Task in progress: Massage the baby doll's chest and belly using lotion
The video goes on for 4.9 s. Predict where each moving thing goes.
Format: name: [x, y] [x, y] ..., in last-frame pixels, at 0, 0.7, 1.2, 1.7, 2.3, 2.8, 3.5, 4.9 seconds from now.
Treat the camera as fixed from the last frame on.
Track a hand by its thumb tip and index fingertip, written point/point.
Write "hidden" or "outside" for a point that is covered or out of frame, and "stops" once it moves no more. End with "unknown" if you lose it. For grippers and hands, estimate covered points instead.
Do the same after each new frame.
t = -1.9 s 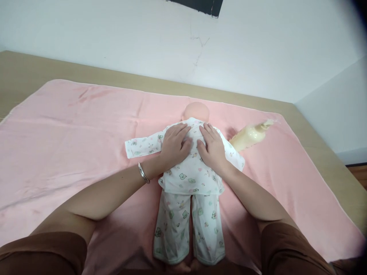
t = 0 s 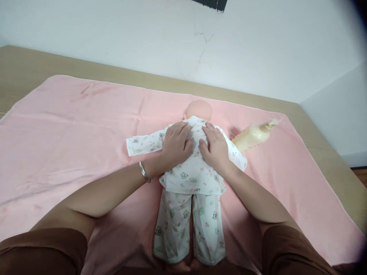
left hand: [191, 138]/[194, 129] [190, 140]/[192, 137] [190, 138]/[194, 126] [190, 137]/[192, 124] [191, 137]/[194, 128] [249, 114]/[263, 128] [245, 122]/[257, 130] [213, 150]/[247, 173]
right hand: [201, 141]/[200, 128] [205, 141]/[203, 138] [203, 140]/[200, 126] [198, 146]/[197, 129] [201, 145]/[196, 132] [309, 108]/[292, 91] [257, 117]/[254, 103] [186, 256]/[166, 235]

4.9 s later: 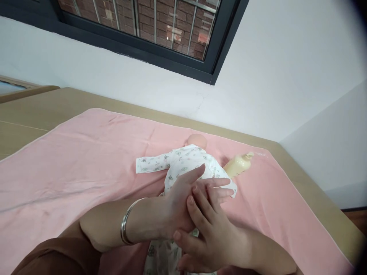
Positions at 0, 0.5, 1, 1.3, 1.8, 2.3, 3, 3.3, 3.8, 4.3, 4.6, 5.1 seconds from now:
left hand: [204, 164]/[226, 182] [217, 232]/[216, 200] [211, 160]/[224, 161] [196, 149]/[198, 146] [187, 154]/[192, 147] [188, 158]/[188, 146] [190, 161]/[192, 150] [190, 160]/[193, 151] [193, 167]/[194, 157] [195, 167]/[196, 156] [195, 163]/[191, 150] [194, 162]/[192, 152]
right hand: [180, 266]/[167, 231] [185, 263]/[176, 221] [198, 179]/[204, 159] [197, 164]/[199, 151] [192, 167]/[191, 156] [196, 171]/[190, 161] [196, 167]/[194, 154] [191, 174]/[186, 162] [201, 167]/[200, 158] [198, 171]/[198, 157] [200, 162]/[201, 152] [200, 166]/[200, 156]

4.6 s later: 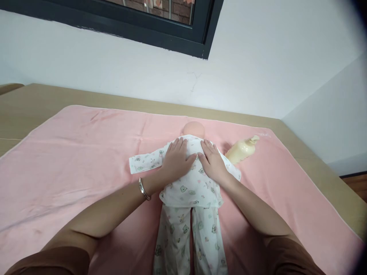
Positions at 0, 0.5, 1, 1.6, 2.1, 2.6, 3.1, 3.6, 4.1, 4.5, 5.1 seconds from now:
left hand: [194, 155]/[188, 141] [193, 155]/[189, 143] [193, 158]/[190, 145] [193, 154]/[188, 142] [193, 155]/[189, 144] [194, 156]/[189, 145] [194, 159]/[191, 148] [191, 155]/[191, 149] [191, 163]/[192, 150] [192, 159]/[189, 146] [193, 161]/[191, 149]
right hand: [199, 154]/[199, 142] [199, 158]/[199, 146] [201, 158]/[199, 146] [200, 155]/[200, 144] [200, 156]/[199, 148] [201, 157]/[197, 151] [201, 157]/[196, 151] [200, 159]/[194, 155] [197, 163]/[194, 150] [197, 160]/[197, 148] [198, 162]/[199, 150]

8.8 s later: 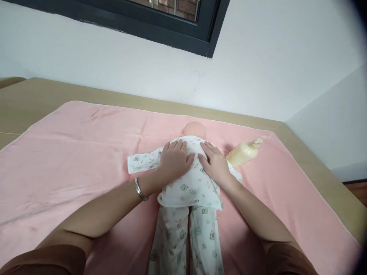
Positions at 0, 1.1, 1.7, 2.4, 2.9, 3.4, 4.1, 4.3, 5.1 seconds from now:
left hand: [192, 154]/[187, 144] [192, 154]/[188, 147] [193, 155]/[188, 144] [193, 156]/[189, 143] [192, 152]/[187, 142] [193, 153]/[188, 143] [193, 158]/[188, 145] [194, 162]/[193, 150] [193, 156]/[193, 143]
right hand: [200, 155]/[200, 144] [200, 156]/[200, 144] [198, 157]/[199, 144] [199, 157]/[199, 144] [200, 154]/[201, 143] [200, 154]/[200, 142] [199, 158]/[200, 145] [199, 163]/[196, 150] [198, 157]/[199, 143]

